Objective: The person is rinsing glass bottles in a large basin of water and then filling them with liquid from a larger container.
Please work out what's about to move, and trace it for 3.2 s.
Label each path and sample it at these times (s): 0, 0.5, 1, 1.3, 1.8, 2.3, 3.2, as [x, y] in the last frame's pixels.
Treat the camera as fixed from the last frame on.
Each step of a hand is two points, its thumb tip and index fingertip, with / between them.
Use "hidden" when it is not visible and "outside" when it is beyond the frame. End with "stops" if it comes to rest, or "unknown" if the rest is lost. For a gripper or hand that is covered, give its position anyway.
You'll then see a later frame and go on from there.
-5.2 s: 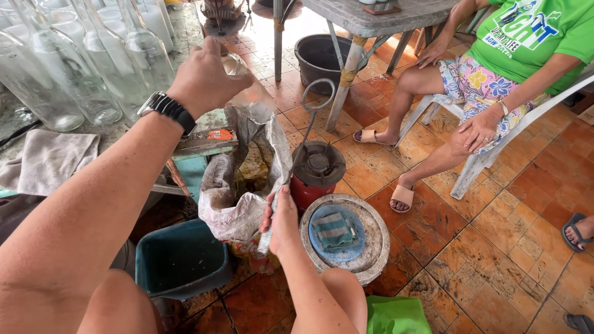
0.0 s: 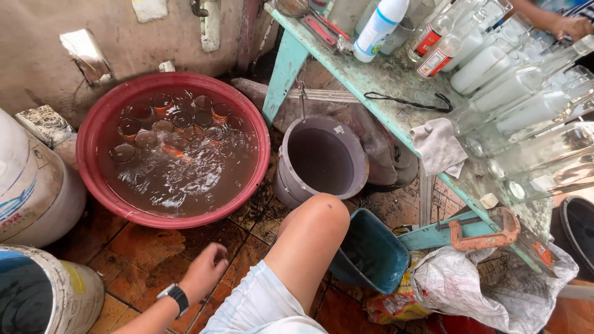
black twisted wire rod: [408, 101] [408, 101] [408, 101] [408, 101] [408, 101] [407, 79] [228, 175]
left hand: [227, 261]/[227, 254] [223, 278]/[221, 276] [230, 251]/[230, 249] [293, 192]/[292, 187] [400, 100]/[391, 97] [370, 89]/[363, 90] [204, 185]/[205, 190]

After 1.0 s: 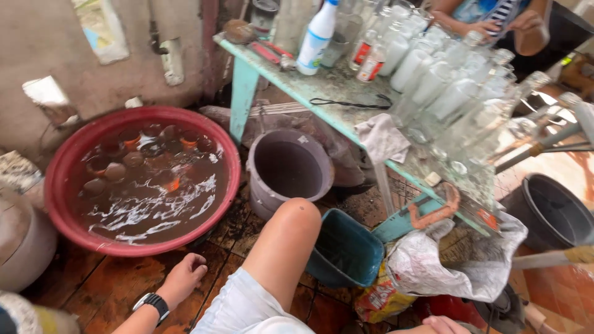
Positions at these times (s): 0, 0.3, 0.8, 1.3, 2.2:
black twisted wire rod: [351, 103] [351, 103] [351, 103] [345, 86] [200, 196]
left hand: [205, 266]/[205, 265] [256, 198]/[255, 194] [340, 104]/[333, 103] [310, 97]/[304, 99] [174, 207]/[177, 213]
right hand: outside/[429, 323] [387, 295]/[382, 300] [382, 300]/[381, 306] [378, 292]/[374, 299] [379, 303]/[381, 306]

